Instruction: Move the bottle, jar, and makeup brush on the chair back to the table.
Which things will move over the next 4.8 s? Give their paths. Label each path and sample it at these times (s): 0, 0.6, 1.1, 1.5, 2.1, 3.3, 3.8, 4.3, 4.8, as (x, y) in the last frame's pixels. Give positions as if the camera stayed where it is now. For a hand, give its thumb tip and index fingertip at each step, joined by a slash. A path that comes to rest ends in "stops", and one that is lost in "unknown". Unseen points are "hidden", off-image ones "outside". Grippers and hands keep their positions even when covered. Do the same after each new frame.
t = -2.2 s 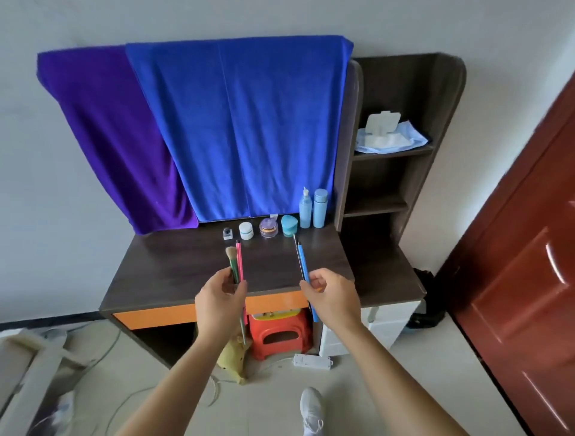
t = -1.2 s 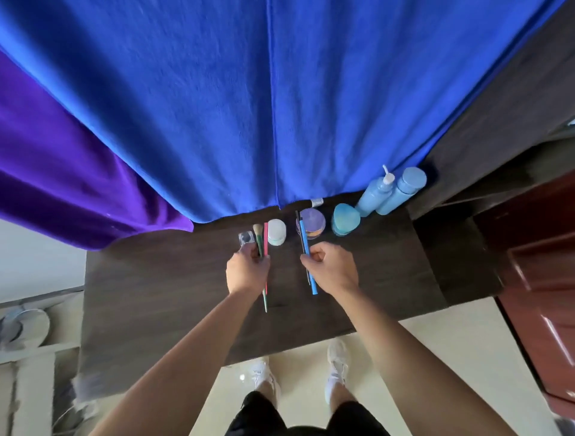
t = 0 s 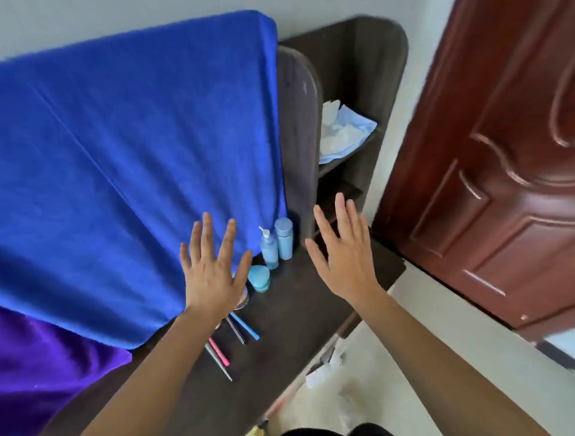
left hand: (248, 255)/(232, 225) outside outside outside outside outside outside outside outside
right hand: (312, 240)/(321, 209) outside unknown

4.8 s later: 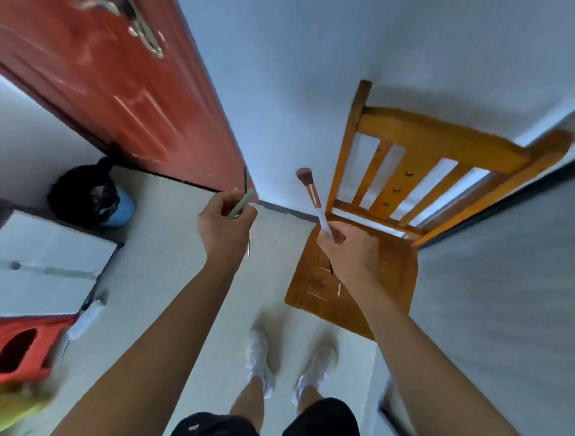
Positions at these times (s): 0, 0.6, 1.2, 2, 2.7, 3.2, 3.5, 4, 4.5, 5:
pale green stick and thin brush bunch: (241, 205) outside outside outside outside outside stops
white-handled powder brush with dark pencil: (319, 209) outside outside outside outside outside stops
left hand: (248, 212)/(248, 199) outside outside outside outside outside outside outside outside (145, 289)/(174, 219)
right hand: (319, 228)/(321, 228) outside outside outside outside outside outside outside outside (237, 369)/(323, 383)

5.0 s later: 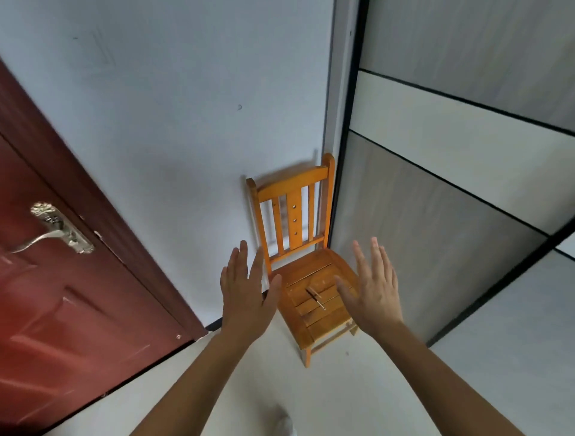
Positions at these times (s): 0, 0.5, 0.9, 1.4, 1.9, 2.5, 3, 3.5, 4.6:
slim black and silver makeup brush: (315, 298) (315, 298) (315, 298) (318, 302) (319, 293) (302, 278) (256, 235) hidden hidden
thin pinkish-tan makeup pencil: hidden (342, 285) (342, 285) (342, 285) (338, 289) (337, 277) (288, 224) outside hidden
left hand: (278, 274)/(260, 244) (319, 240)/(307, 230) (327, 274)/(314, 264) (317, 301)/(315, 290) (315, 295)/(314, 294) (301, 280)/(303, 284) (267, 243)/(261, 241) unknown
right hand: (335, 274)/(357, 240) (358, 232)/(367, 220) (349, 259)/(354, 253) (340, 289)/(342, 285) (340, 292)/(340, 292) (338, 280)/(339, 280) (286, 231)/(284, 230) outside unknown

